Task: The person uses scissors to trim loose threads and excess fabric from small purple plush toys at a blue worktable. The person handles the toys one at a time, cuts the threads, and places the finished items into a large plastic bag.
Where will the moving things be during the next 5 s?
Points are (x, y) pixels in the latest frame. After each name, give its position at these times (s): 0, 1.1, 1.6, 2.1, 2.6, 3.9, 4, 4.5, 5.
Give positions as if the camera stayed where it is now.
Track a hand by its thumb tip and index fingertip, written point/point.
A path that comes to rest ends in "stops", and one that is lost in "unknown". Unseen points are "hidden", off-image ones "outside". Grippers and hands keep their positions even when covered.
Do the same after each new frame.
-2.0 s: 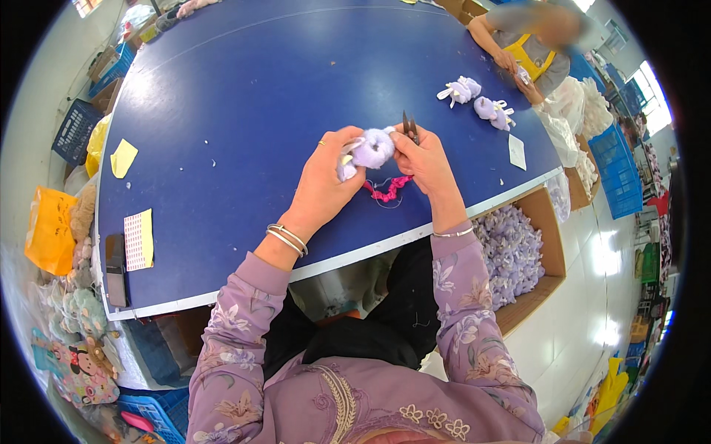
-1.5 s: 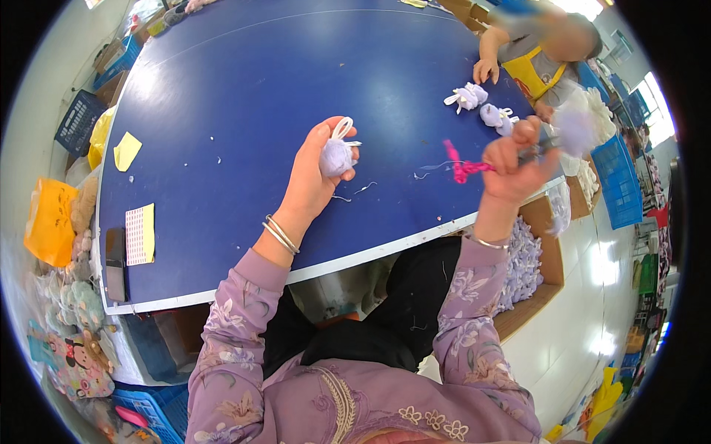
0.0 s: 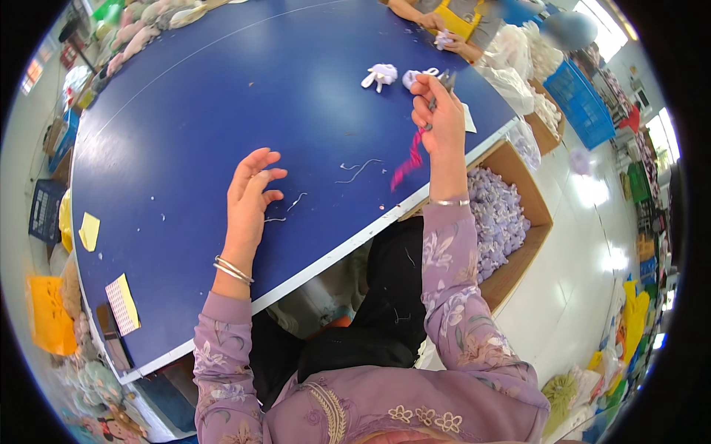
thread snips with pink ribbon: (437, 102) hidden (304, 173) (308, 143) (310, 143) (315, 134) (314, 135) (287, 139) (290, 159)
small purple plush toy: (382, 74) (252, 179) (272, 189) (267, 192) (266, 194) (266, 178) (267, 178) (264, 180) (269, 187)
small purple plush toy: (416, 80) (272, 149) (282, 157) (273, 155) (273, 152) hidden hidden hidden hidden
left hand: (263, 172)/(268, 152) (224, 159)/(239, 146) (266, 177)/(264, 151) (278, 165)/(273, 146) (263, 159)/(276, 151) (252, 156)/(273, 155) (252, 156)/(273, 154) (240, 156)/(260, 162) (248, 163)/(266, 166)
right hand: (434, 77)/(419, 77) (251, 196)/(240, 166) (276, 161)/(273, 148) (281, 147)/(290, 161) (290, 147)/(291, 155) (293, 135)/(292, 143) (293, 135)/(293, 142) (272, 141)/(280, 150) (270, 161)/(277, 164)

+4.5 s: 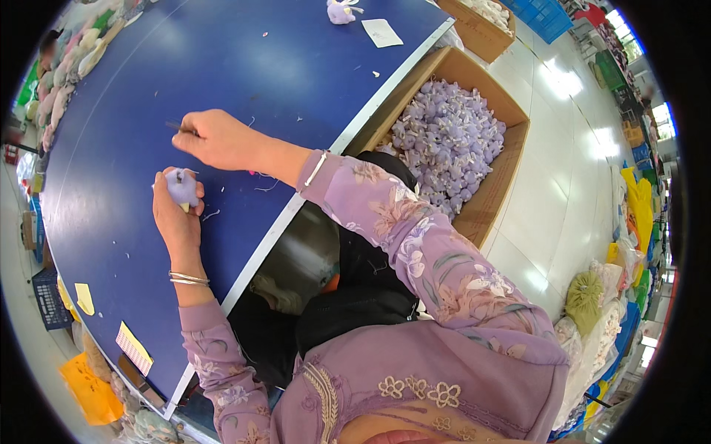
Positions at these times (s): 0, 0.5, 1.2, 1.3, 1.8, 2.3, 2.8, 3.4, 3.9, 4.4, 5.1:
thread snips with pink ribbon: (194, 133) (206, 150) (223, 118) (228, 115) (219, 165) (237, 162) (221, 150) (201, 134) stops
small purple plush toy: (181, 186) (195, 188) (201, 172) (198, 173) (192, 173) (196, 173) (487, 88) hidden hidden hidden hidden
small purple plush toy: (341, 11) (341, 11) (341, 11) (341, 11) (341, 11) (341, 11) (341, 11) (341, 11) (341, 11) (365, 19) (394, 32)
large clear plastic bag: (472, 45) (472, 45) (472, 45) (472, 45) (472, 45) (472, 45) (472, 45) (472, 45) outside (157, 21) (129, 38)
heap of purple plush toys: hidden hidden outside outside outside outside outside outside outside (139, 38) (154, 55)
left hand: (158, 172)/(179, 168) (168, 175)/(188, 168) (172, 163)/(194, 157) (172, 164)/(192, 158) (165, 167)/(184, 157) (170, 165)/(191, 158) (380, 52)/(358, 18) (218, 145)/(224, 137) (238, 104)/(228, 83) unknown
right hand: (176, 145)/(191, 148) (186, 163)/(197, 160) (205, 110)/(227, 129) (210, 107)/(227, 131) (196, 163)/(217, 166) (205, 132)/(223, 150) (277, 136)/(271, 139) (441, 30)/(449, 29) outside unknown

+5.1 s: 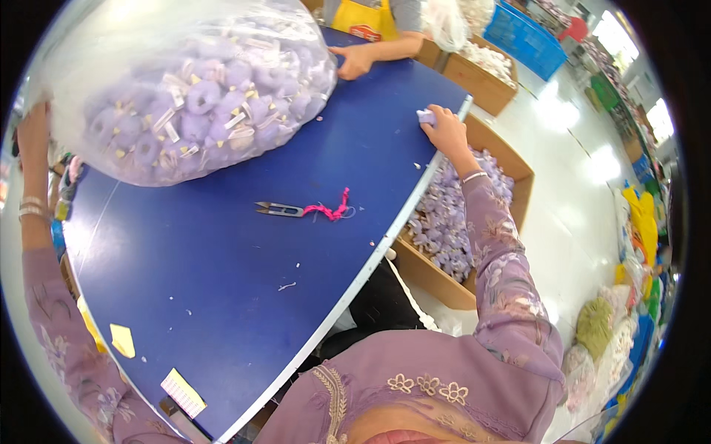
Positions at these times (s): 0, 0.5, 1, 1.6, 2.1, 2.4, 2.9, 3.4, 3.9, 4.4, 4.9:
small purple plush toy: (428, 118) (343, 118) (342, 119) (341, 121) (341, 121) (341, 121) (341, 121) (341, 121) (341, 121) (341, 121) hidden
large clear plastic bag: (183, 94) (159, 93) (123, 93) (122, 44) (88, 84) (117, 155) (133, 169) (148, 97) (134, 95) (26, 181) hidden
heap of purple plush toys: (200, 111) (182, 130) (158, 159) (140, 159) (134, 188) (144, 239) (65, 366) (164, 224) (186, 188) (199, 196) (199, 196)
right hand: (423, 123)/(432, 107) (343, 131)/(344, 106) (175, 30)/outside (114, 49)/(141, 2) unknown

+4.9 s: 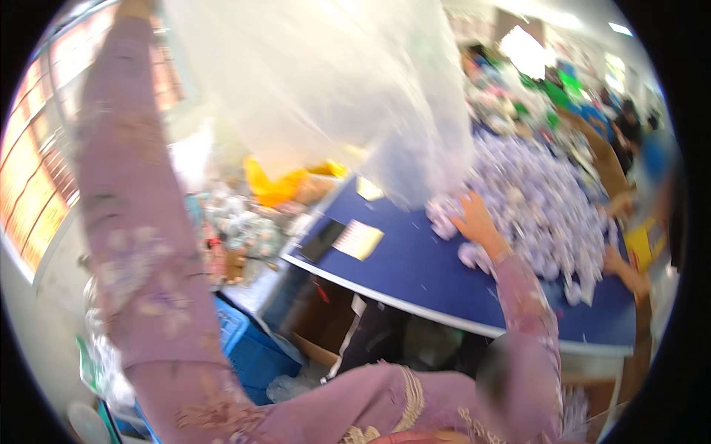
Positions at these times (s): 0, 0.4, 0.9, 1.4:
large clear plastic bag: (344, 83) (194, 127) (107, 219) (148, 281)
left hand: outside (71, 61)/(53, 59) (25, 208)/(9, 205) (59, 308)/(44, 312)
right hand: (451, 217)/(456, 195) (387, 215)/(393, 191) (172, 136)/(185, 120) (113, 282)/(117, 255)

